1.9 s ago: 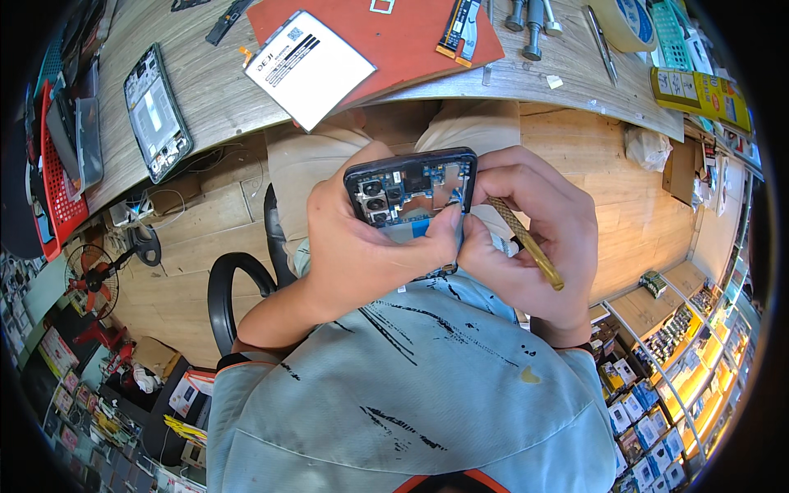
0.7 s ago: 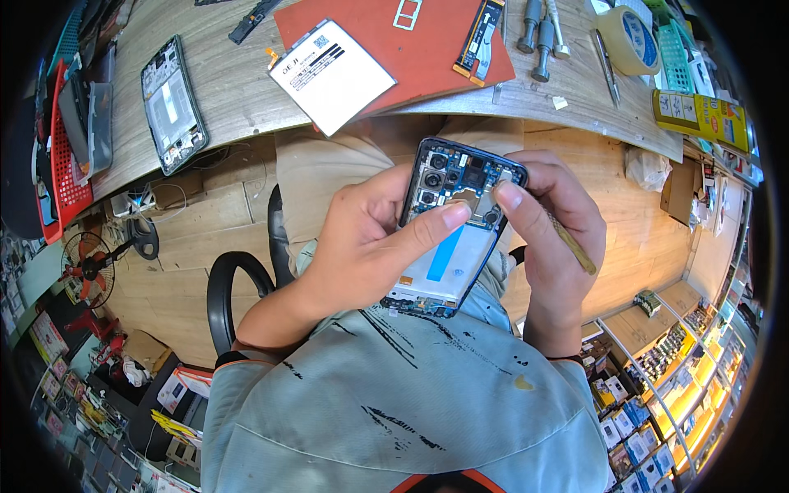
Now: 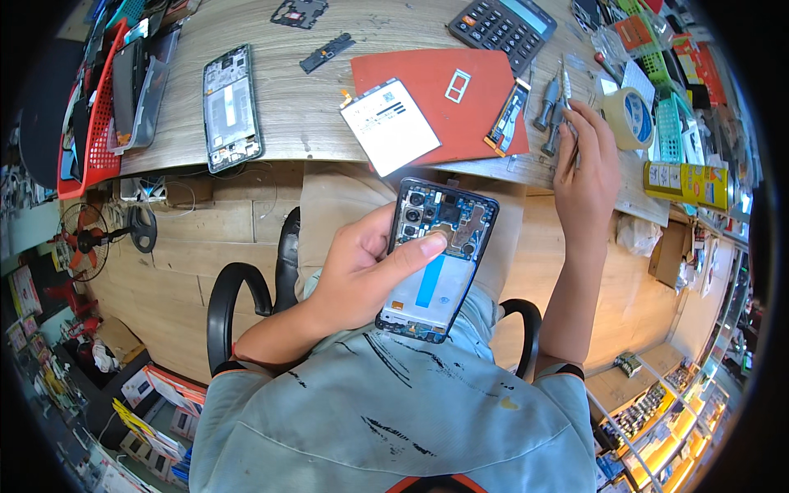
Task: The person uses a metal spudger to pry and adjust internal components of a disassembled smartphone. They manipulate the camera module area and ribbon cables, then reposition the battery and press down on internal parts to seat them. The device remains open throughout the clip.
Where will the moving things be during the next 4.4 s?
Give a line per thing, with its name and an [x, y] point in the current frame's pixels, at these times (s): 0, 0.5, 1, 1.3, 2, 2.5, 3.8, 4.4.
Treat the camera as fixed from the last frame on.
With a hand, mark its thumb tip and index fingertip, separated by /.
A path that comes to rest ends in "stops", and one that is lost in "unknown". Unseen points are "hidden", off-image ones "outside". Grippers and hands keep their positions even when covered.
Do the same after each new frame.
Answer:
open smartphone with blue circuit boards: [435, 260] [390, 234] [372, 229] [358, 221] [386, 215] [392, 218] [386, 194] [386, 167]
white DEJI phone battery: [390, 126] [390, 126] [390, 126] [400, 129] [408, 243] [399, 246] [393, 215] [395, 199]
left hand: [436, 241]/[448, 216] [381, 210]/[394, 187] [350, 208]/[370, 180] [349, 227]/[355, 179] [343, 239]/[373, 162] [362, 247]/[381, 167] [388, 209]/[358, 136] [430, 253]/[391, 157]
right hand: [572, 130]/[572, 111] [578, 111]/[577, 79] [433, 174]/[395, 94] [434, 168]/[394, 84] [420, 288]/[425, 222] [412, 286]/[414, 224] [448, 254]/[439, 231] [445, 247]/[445, 220]

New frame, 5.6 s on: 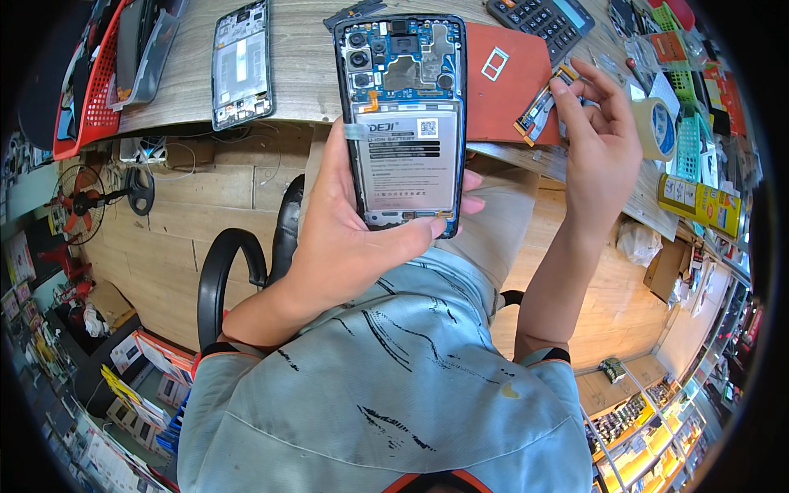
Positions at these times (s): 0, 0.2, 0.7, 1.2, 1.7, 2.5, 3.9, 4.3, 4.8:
open smartphone with blue circuit boards: [404, 129] [407, 131] [423, 138] [430, 146] [420, 142] [425, 149] [419, 160] stops
white DEJI phone battery: [409, 160] [411, 160] [425, 168] [429, 176] [422, 168] [425, 169] [417, 179] stops
black and orange ribbon cable: [545, 105] [554, 117] [470, 173] [463, 177] [459, 167] [461, 169] [444, 163] [438, 150] [437, 150]
left hand: [438, 221]/[413, 119] [439, 221]/[417, 120] [446, 235]/[427, 115] [449, 233]/[436, 117] [445, 226]/[428, 117] [441, 207]/[428, 127] [440, 205]/[419, 123] stops
right hand: [558, 87]/[573, 67] [573, 97]/[587, 73] [481, 165]/[497, 110] [470, 160]/[477, 105] [488, 226]/[500, 185] [479, 226]/[480, 174] [479, 186]/[447, 147] [479, 233]/[458, 200] [468, 261]/[461, 230]

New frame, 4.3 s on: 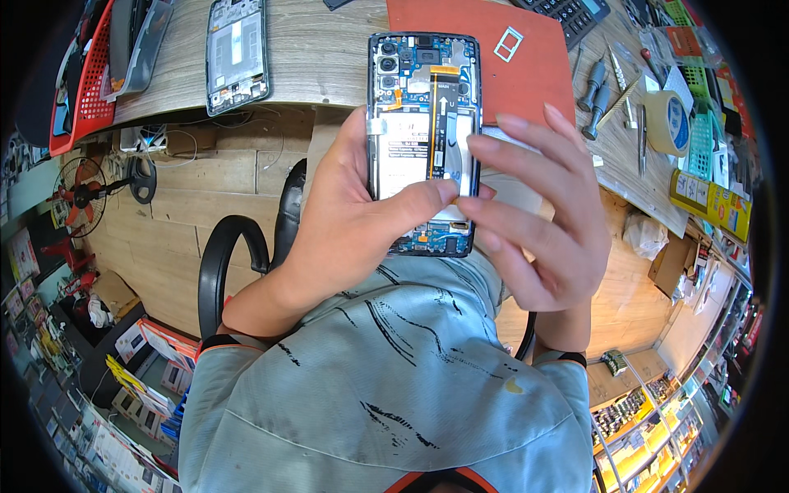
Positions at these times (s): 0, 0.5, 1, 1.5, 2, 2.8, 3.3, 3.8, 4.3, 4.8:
black and orange ribbon cable: [448, 133] [446, 133] [460, 144] [460, 145] [463, 146] [462, 145] [457, 149] [458, 151] [445, 151] [448, 153]
left hand: [450, 188]/[425, 106] [449, 186]/[424, 105] [451, 198]/[424, 105] [453, 199]/[432, 107] [463, 204]/[449, 111] [458, 204]/[430, 108] [448, 190]/[423, 103] [454, 201]/[433, 107] [458, 201]/[429, 109] [460, 209]/[436, 110]
right hand: [490, 224]/[468, 189] [477, 254]/[471, 221] [470, 252]/[472, 227] [467, 246]/[477, 229] [464, 249]/[475, 235] [462, 254]/[471, 232] [467, 248]/[477, 232] [460, 254]/[470, 233] [466, 251]/[477, 231] [464, 256]/[484, 231]

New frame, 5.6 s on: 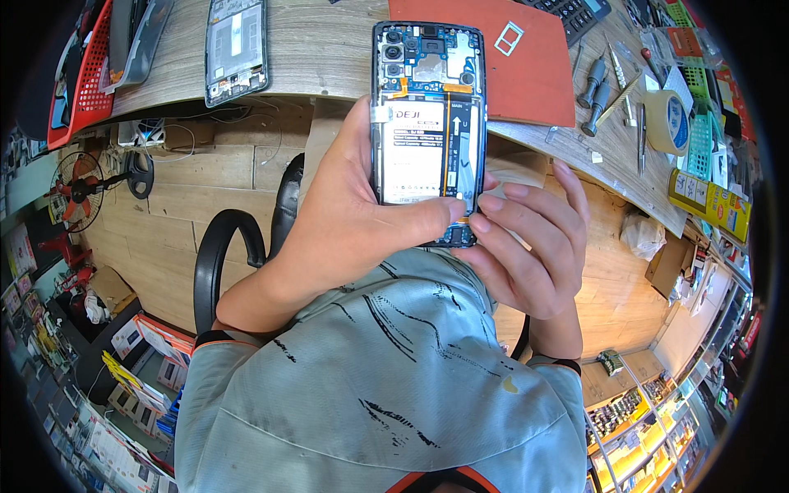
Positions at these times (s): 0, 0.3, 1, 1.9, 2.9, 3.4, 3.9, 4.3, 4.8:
open smartphone with blue circuit boards: [429, 132] [429, 131] [430, 131] [432, 124] [435, 125] [435, 122] [435, 123] [451, 131] [452, 135]
white DEJI phone battery: [429, 154] [429, 154] [431, 153] [434, 150] [438, 151] [439, 146] [439, 147] [454, 149] [455, 146]
black and orange ribbon cable: [459, 150] [461, 150] [464, 149] [461, 142] [471, 143] [473, 140] [475, 141] [497, 142] [489, 135]
left hand: [458, 205]/[444, 103] [453, 205]/[435, 102] [456, 205]/[446, 105] [464, 203]/[440, 97] [465, 200]/[450, 102] [467, 195]/[451, 103] [462, 206]/[449, 100] [449, 181]/[473, 99] [396, 130]/[478, 109]
right hand: [454, 253]/[473, 223] [452, 255]/[476, 220] [464, 243]/[474, 224] [466, 236]/[475, 218] [465, 244]/[476, 221] [471, 236]/[489, 214] [470, 236]/[483, 216] [482, 247]/[505, 218] [483, 254]/[515, 210]

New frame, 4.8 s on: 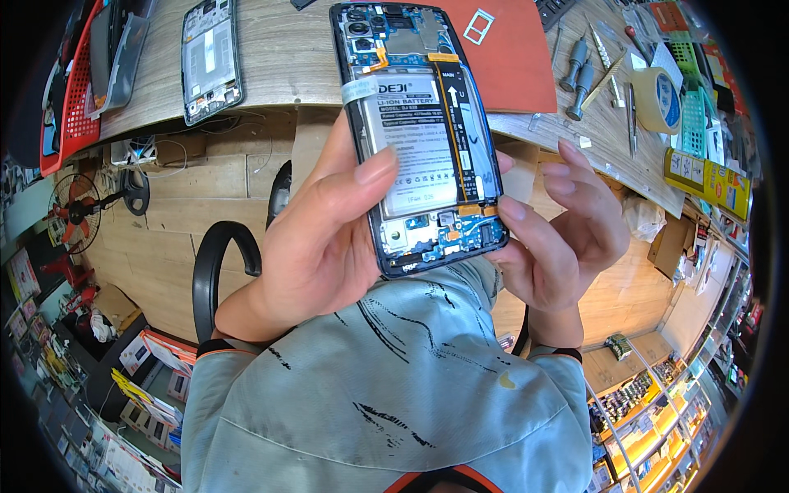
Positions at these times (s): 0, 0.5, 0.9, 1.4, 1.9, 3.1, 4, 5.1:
open smartphone with blue circuit boards: [419, 133] [416, 131] [415, 127] [421, 119] [429, 111] [438, 97] [437, 109] [458, 109]
white DEJI phone battery: [424, 144] [421, 142] [421, 138] [426, 123] [435, 113] [440, 100] [441, 111] [459, 106]
black and orange ribbon cable: [462, 128] [460, 126] [463, 123] [463, 115] [470, 107] [481, 100] [479, 99] [499, 101]
left hand: [356, 134]/[448, 102] [338, 133]/[442, 97] [293, 124]/[441, 97] [233, 127]/[438, 96] [227, 116]/[447, 80] [232, 87]/[470, 58] [267, 107]/[447, 67] [243, 90]/[479, 65]
right hand: [466, 252]/[495, 204] [466, 247]/[497, 202] [472, 240]/[502, 193] [498, 236]/[513, 175] [501, 223]/[530, 158] [504, 219]/[541, 144] [514, 212]/[531, 172] [524, 206]/[566, 160]

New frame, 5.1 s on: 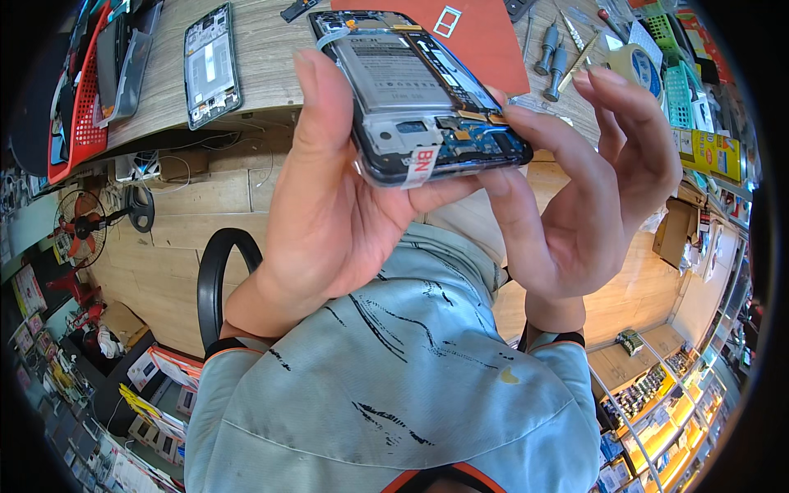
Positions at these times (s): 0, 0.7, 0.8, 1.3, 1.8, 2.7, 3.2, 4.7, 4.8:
open smartphone with blue circuit boards: [414, 79] [411, 75] [412, 78] [418, 75] [417, 71] [413, 82] [409, 92] [386, 82] [386, 82]
white DEJI phone battery: [417, 78] [414, 75] [416, 78] [422, 75] [420, 70] [418, 83] [414, 94] [394, 103] [394, 102]
black and orange ribbon cable: [452, 70] [452, 70] [456, 71] [462, 69] [458, 67] [457, 73] [457, 83] [431, 86] [431, 86]
left hand: [239, 78]/[434, 44] [263, 69]/[439, 50] [304, 60]/[444, 55] [245, 75]/[447, 50] [250, 67]/[434, 37] [301, 73]/[441, 55] [267, 114]/[433, 54] [439, 147]/[419, 51] [437, 145]/[414, 49]
right hand: [490, 162]/[522, 113] [480, 163]/[506, 125] [480, 171]/[507, 133] [484, 174]/[521, 126] [485, 163]/[530, 106] [492, 165]/[526, 137] [493, 189]/[517, 164] [467, 173]/[461, 180] [465, 173]/[458, 180]

